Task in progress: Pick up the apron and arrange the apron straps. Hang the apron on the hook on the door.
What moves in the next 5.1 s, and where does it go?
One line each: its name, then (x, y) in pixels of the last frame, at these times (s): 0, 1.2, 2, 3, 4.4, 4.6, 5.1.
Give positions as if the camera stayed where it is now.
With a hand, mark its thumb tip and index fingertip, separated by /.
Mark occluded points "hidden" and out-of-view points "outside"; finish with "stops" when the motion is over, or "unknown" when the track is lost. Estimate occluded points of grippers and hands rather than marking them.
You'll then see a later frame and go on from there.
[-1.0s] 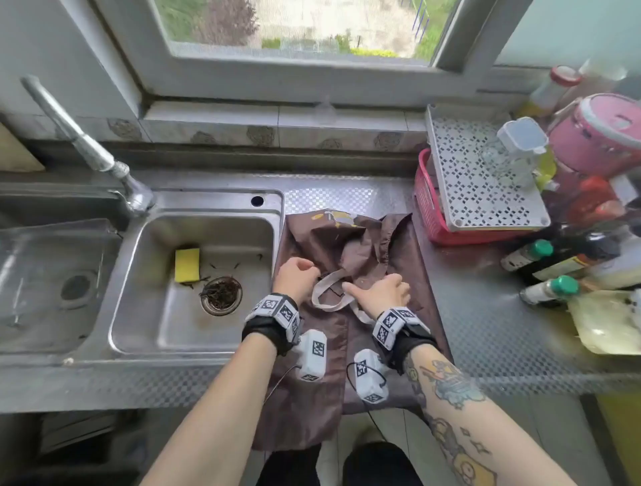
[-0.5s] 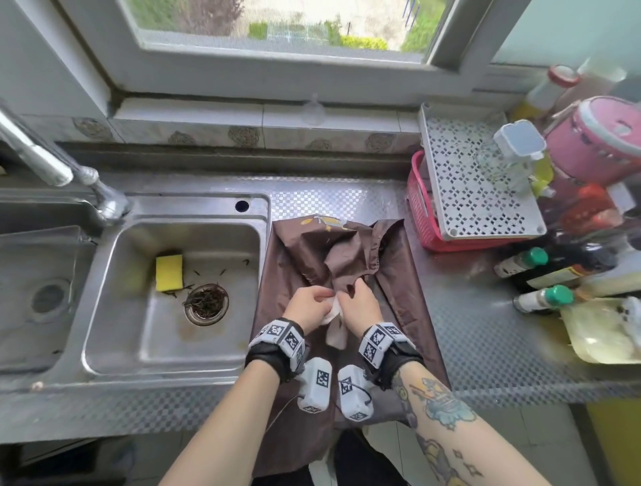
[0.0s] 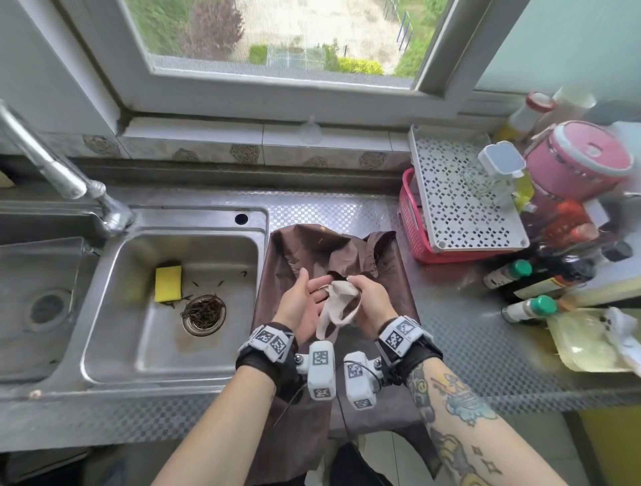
brown apron with white straps: (335, 351) (357, 360) (350, 360) hidden hidden hidden hidden
left hand: (310, 273)/(334, 280) (324, 213)/(341, 218) (326, 94)/(339, 92) unknown
right hand: (343, 276)/(336, 285) (487, 104)/(470, 72) outside unknown

